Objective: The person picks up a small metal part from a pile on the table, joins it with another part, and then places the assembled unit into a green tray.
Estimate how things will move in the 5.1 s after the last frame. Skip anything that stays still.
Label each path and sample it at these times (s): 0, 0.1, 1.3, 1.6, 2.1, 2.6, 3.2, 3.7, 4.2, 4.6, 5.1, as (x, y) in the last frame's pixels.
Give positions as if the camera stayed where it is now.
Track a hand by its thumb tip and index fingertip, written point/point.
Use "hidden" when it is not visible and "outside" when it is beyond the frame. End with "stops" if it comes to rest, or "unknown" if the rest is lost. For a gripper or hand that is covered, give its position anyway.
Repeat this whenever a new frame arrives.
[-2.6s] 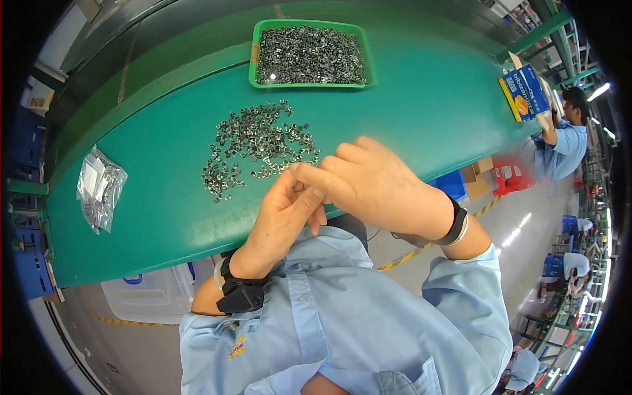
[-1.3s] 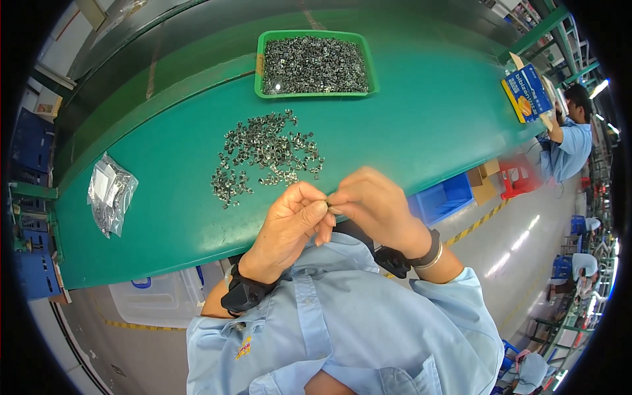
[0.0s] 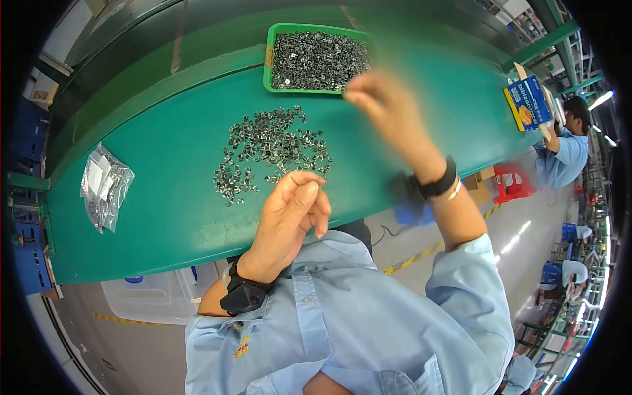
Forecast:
left hand: (308, 185)/(319, 182) (308, 187)/(318, 184) (320, 195)/(331, 193) (319, 194)/(331, 193) (320, 196)/(328, 196) (322, 194)/(329, 193) (329, 196)/(332, 199) (328, 201)/(330, 207) (318, 189)/(330, 194) (311, 190)/(323, 187) (311, 192)/(323, 188)
right hand: (348, 101)/(350, 95) (347, 79)/(349, 75) (340, 200)/(344, 189) (338, 201)/(342, 193) (336, 204)/(340, 195) (338, 202)/(342, 192) (345, 204)/(348, 197) (342, 211)/(347, 206) (339, 200)/(342, 193) (350, 65)/(350, 58) (335, 161)/(337, 154)

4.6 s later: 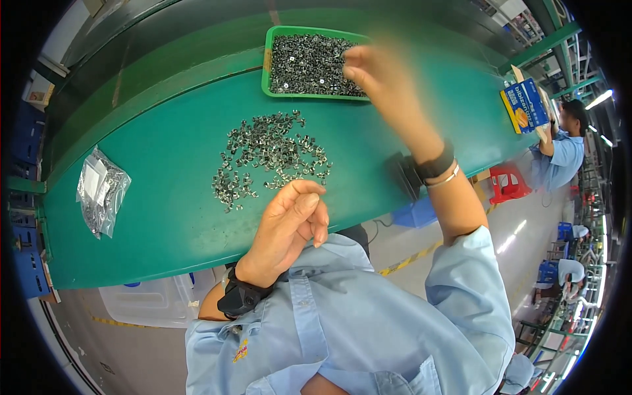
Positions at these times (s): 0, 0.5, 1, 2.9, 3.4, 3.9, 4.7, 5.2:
small metal part: hidden (325, 164) (338, 187) (325, 202) (329, 208) (337, 207) (338, 213) (341, 208)
left hand: (310, 197)/(322, 193) (310, 198)/(322, 194) (322, 193)/(334, 190) (313, 198)/(325, 202) (317, 204)/(323, 207) (324, 204)/(331, 209) (328, 207)/(330, 215) (331, 206)/(334, 210)
right hand: (350, 69)/(350, 62) (333, 166)/(336, 159) (346, 188)/(354, 181) (333, 207)/(335, 198) (332, 214)/(335, 203) (340, 212)/(346, 205) (341, 217)/(345, 212) (341, 214)/(349, 208)

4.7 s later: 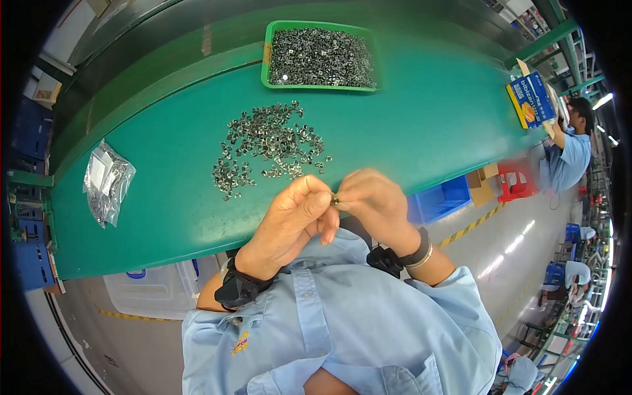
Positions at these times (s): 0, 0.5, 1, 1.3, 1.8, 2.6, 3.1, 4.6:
small metal part: hidden hidden hidden hidden hidden (330, 179) (328, 187) (337, 202)
left hand: (324, 194)/(327, 203) (327, 193)/(332, 198) (325, 195)/(330, 198) (324, 196)/(331, 198) (306, 191)/(319, 186) (316, 183)/(322, 179) (316, 184)/(328, 189) (324, 194)/(329, 198)
right hand: (339, 205)/(343, 200) (339, 203)/(346, 196) (340, 200)/(344, 194) (340, 200)/(344, 194) (356, 75)/(360, 72) (340, 184)/(336, 174) (334, 193)/(336, 183) (339, 206)/(345, 196)

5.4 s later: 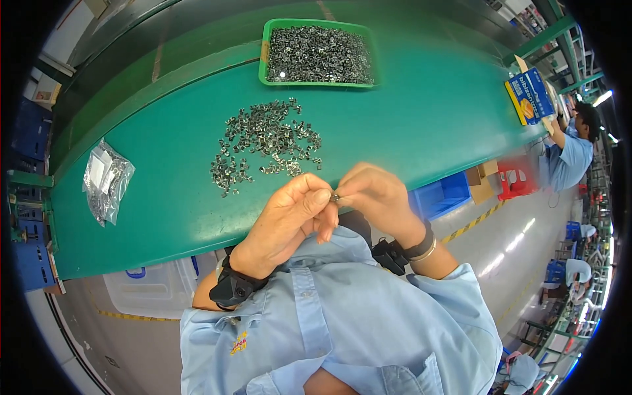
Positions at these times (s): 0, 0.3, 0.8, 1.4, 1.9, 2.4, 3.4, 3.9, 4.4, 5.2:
small metal part: hidden hidden hidden (329, 146) (342, 143) (333, 168) (331, 178) (333, 186) (331, 192) (333, 192)
left hand: (322, 190)/(327, 199) (324, 188)/(328, 199) (300, 183)/(311, 181) (300, 179)/(313, 179) (312, 169)/(324, 160) (326, 173)/(332, 171) (322, 179)/(327, 181) (324, 184)/(327, 188) (317, 186)/(324, 192) (318, 183)/(324, 195)
right hand: (339, 201)/(342, 196) (340, 197)/(342, 193) (339, 59)/(339, 55) (336, 151)/(334, 142) (346, 151)/(345, 144) (339, 172)/(341, 162) (335, 186)/(338, 176) (336, 190)/(338, 180) (334, 196)/(339, 189) (335, 194)/(340, 190)

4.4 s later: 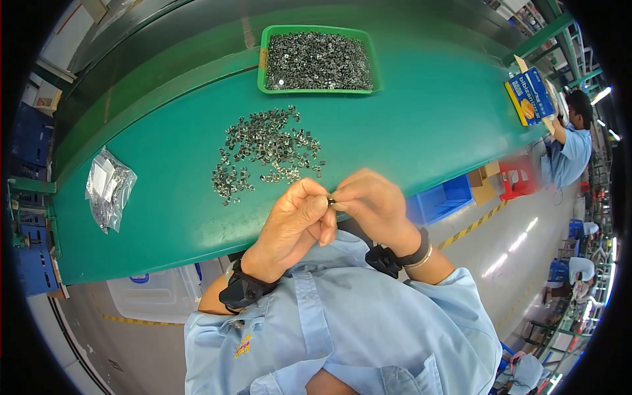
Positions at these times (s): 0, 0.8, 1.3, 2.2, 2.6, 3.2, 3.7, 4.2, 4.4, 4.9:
small metal part: hidden hidden hidden (327, 152) (319, 156) (322, 166) (320, 165) (320, 181) (320, 185) (325, 198)
left hand: (316, 195)/(324, 201) (317, 192)/(324, 203) (310, 184)/(320, 192) (301, 186)/(312, 188) (311, 163)/(319, 159) (319, 173)/(324, 169) (305, 170)/(305, 163) (308, 178)/(319, 183) (309, 185)/(319, 188) (315, 196)/(319, 203)
right hand: (334, 204)/(339, 197) (335, 202)/(339, 198) (344, 147)/(345, 142) (335, 155)/(336, 147) (330, 158)/(332, 147) (330, 172)/(330, 158) (328, 167)/(329, 157) (324, 188)/(328, 177) (325, 193)/(327, 182) (330, 204)/(332, 192)

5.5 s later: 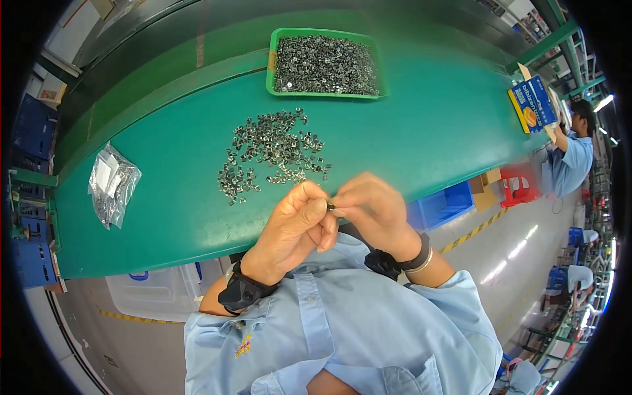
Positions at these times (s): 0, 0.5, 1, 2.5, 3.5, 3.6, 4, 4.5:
right hand: (335, 209)/(338, 201) (332, 207)/(338, 202) (335, 203)/(341, 197) (335, 147)/(336, 140) (330, 185)/(330, 178) (329, 186)/(329, 178) (330, 185)/(330, 172) (331, 192)/(332, 181)

